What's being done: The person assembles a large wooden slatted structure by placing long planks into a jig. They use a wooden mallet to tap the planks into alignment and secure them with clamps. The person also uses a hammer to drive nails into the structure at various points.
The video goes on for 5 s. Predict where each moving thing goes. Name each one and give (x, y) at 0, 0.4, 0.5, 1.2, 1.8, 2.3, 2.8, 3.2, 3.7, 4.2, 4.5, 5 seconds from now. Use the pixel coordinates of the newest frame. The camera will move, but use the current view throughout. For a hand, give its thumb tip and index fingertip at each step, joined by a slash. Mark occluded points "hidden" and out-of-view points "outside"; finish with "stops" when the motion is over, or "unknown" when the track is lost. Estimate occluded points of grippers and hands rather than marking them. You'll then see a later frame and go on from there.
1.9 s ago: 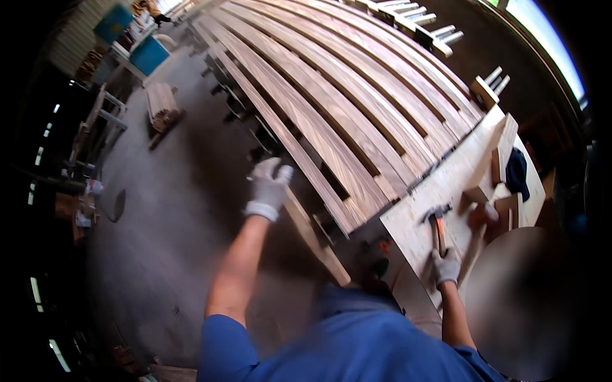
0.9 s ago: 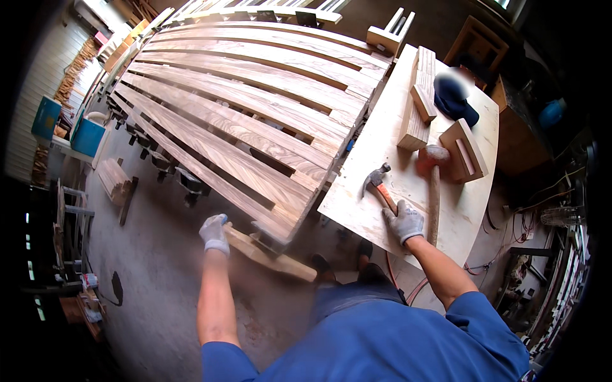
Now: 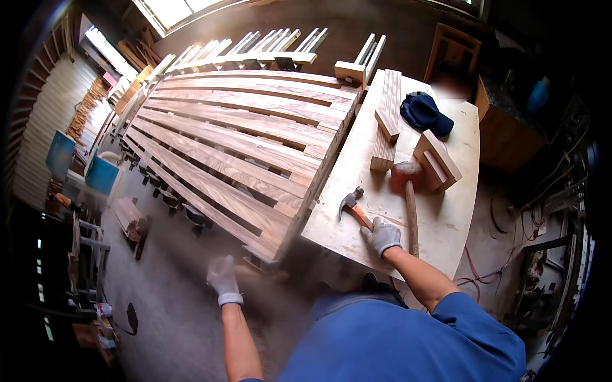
claw hammer with orange handle: (361, 216) (365, 215) (368, 215) (370, 225) stops
wooden clamp turning handle: (258, 274) (248, 273) (248, 272) (255, 276) (261, 291) (265, 285) (263, 271) (259, 271) stops
left hand: (229, 256)/(225, 257) (237, 257)/(233, 259) (240, 259)/(238, 260) (243, 269)/(246, 262) (240, 273)/(243, 267) (260, 284)/(262, 276) (264, 277)/(264, 270) (262, 274)/(262, 267) (255, 273)/(254, 267) stops
right hand: (363, 229)/(376, 227) (368, 228)/(383, 228) (371, 227)/(387, 228) (285, 267)/(273, 270) (275, 263)/(265, 264) (268, 263)/(262, 266) (328, 278)/(332, 281) (350, 237)/(359, 228) (365, 236)/(383, 220) (362, 236)/(380, 221) (363, 236)/(380, 220) (313, 199)/(316, 193)

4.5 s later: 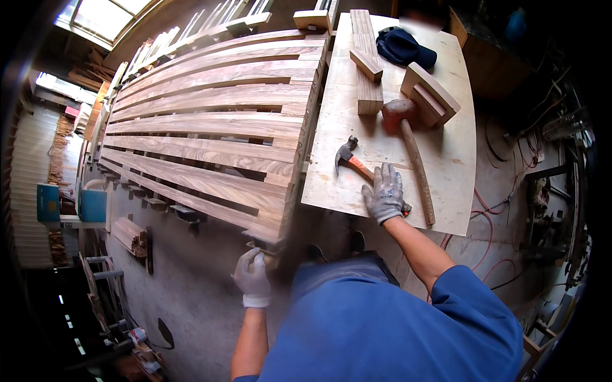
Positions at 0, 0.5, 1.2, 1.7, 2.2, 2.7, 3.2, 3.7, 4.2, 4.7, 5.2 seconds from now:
wooden clamp turning handle: (264, 256) (265, 257) (265, 258) (266, 257) (266, 257) (270, 255) (274, 253) (277, 252) (274, 257) (270, 272) (283, 270)
left hand: (259, 256)/(257, 251) (260, 256)/(257, 250) (262, 256)/(259, 250) (262, 256)/(259, 249) (261, 255)/(259, 249) (266, 253)/(263, 247) (272, 252)/(269, 246) (288, 274)/(297, 267) (288, 283)/(296, 277) (288, 289)/(299, 282) (319, 284)/(323, 277)
right hand: (365, 188)/(380, 167) (302, 161)/(303, 154) (303, 159)/(304, 151) (303, 163)/(303, 152) (309, 169)/(305, 155) (334, 201)/(344, 201) (329, 223)/(332, 221) (297, 256)/(298, 257) (277, 247)/(276, 249) (263, 247)/(261, 249) (301, 259)/(299, 262)

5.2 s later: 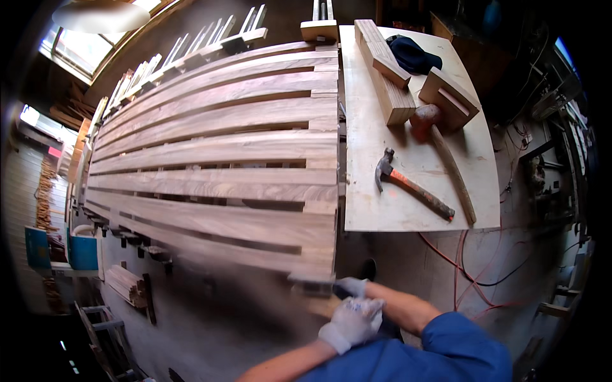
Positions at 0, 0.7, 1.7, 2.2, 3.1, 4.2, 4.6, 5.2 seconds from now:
wooden clamp turning handle: (323, 307) (327, 299) (335, 293) (330, 293) (319, 310) (211, 339) (177, 312) (144, 296)
left hand: (381, 313)/(382, 304) (302, 301)/(293, 281) (306, 285)/(308, 282) (294, 291)/(293, 287) (292, 319)/(291, 309) (228, 351)/(221, 347) (192, 329)/(187, 326) (161, 309)/(160, 308)
right hand: (333, 290)/(331, 294) (352, 315)/(358, 294) (359, 312)/(367, 300) (363, 308)/(372, 294) (355, 319)/(356, 304) (200, 332)/(200, 323) (166, 297)/(167, 293) (127, 275)/(129, 275)

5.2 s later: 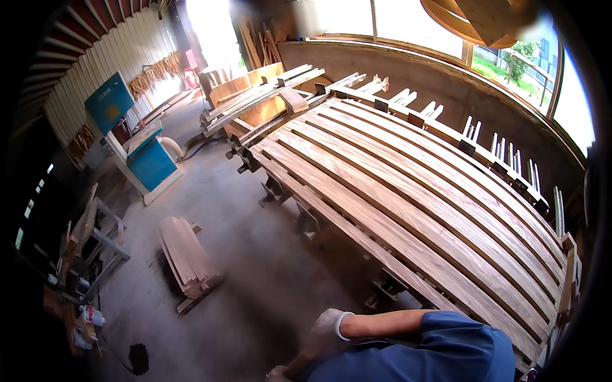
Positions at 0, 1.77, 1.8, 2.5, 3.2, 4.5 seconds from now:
wooden clamp turning handle: (302, 360) (238, 182) (238, 182) (247, 184) (249, 181) (245, 176)
left hand: (296, 374)/(288, 368) (229, 192)/(235, 187) (230, 191)/(236, 187) (236, 189)/(247, 185) (242, 189)/(253, 184) (238, 177)/(242, 177)
right hand: (331, 340)/(327, 337) (248, 200)/(257, 196) (247, 200)/(257, 196) (249, 197)/(257, 195) (250, 197)/(257, 195) (253, 209)/(264, 209)

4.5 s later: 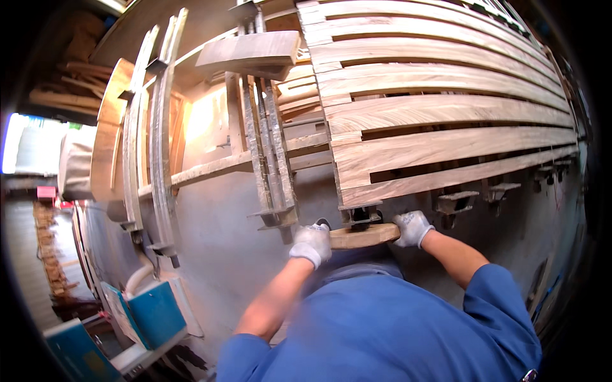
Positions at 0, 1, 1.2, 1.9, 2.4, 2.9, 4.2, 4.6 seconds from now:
long metal bar clamp: (265, 134) (265, 134) (265, 134) (265, 134) (265, 134) (256, 131) (236, 133) (237, 132)
stacked thick wooden blocks: (249, 54) (249, 54) (249, 54) (249, 54) (249, 54) (249, 54) (231, 61) (229, 60)
left hand: (322, 242)/(321, 235) (291, 236)/(281, 232) (302, 222)/(298, 218) (302, 213)/(300, 210) (295, 217)/(294, 212) (293, 220)/(296, 222) (274, 228)/(273, 226) (272, 223)/(271, 224)
right hand: (394, 241)/(398, 226) (405, 241)/(425, 220) (403, 266)/(417, 258) (385, 245)/(383, 245) (368, 236)/(360, 233) (371, 244)/(365, 246) (367, 275)/(367, 276) (329, 275)/(330, 273)

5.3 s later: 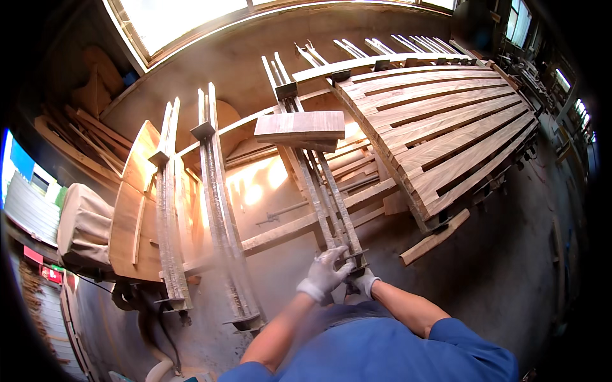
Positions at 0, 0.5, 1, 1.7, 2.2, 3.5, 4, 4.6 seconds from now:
long metal bar clamp: (316, 181) (324, 189) (318, 183) (312, 184) (311, 184) (279, 180) (288, 183) (286, 194)
stacked thick wooden blocks: (300, 129) (307, 139) (306, 143) (292, 154) (292, 154) (263, 135) (267, 134) (260, 135)
left hand: (346, 265)/(342, 251) (360, 284)/(358, 276) (379, 287)/(374, 278) (391, 281)/(388, 269) (394, 276)/(390, 268) (324, 266)/(330, 257) (325, 268)/(327, 260) (309, 264)/(313, 257)
right hand: (338, 276)/(341, 275) (346, 293)/(346, 285) (354, 299)/(362, 287) (373, 292)/(376, 282) (378, 291)/(380, 279) (341, 291)/(343, 291) (378, 361)/(379, 361) (415, 332)/(414, 336)

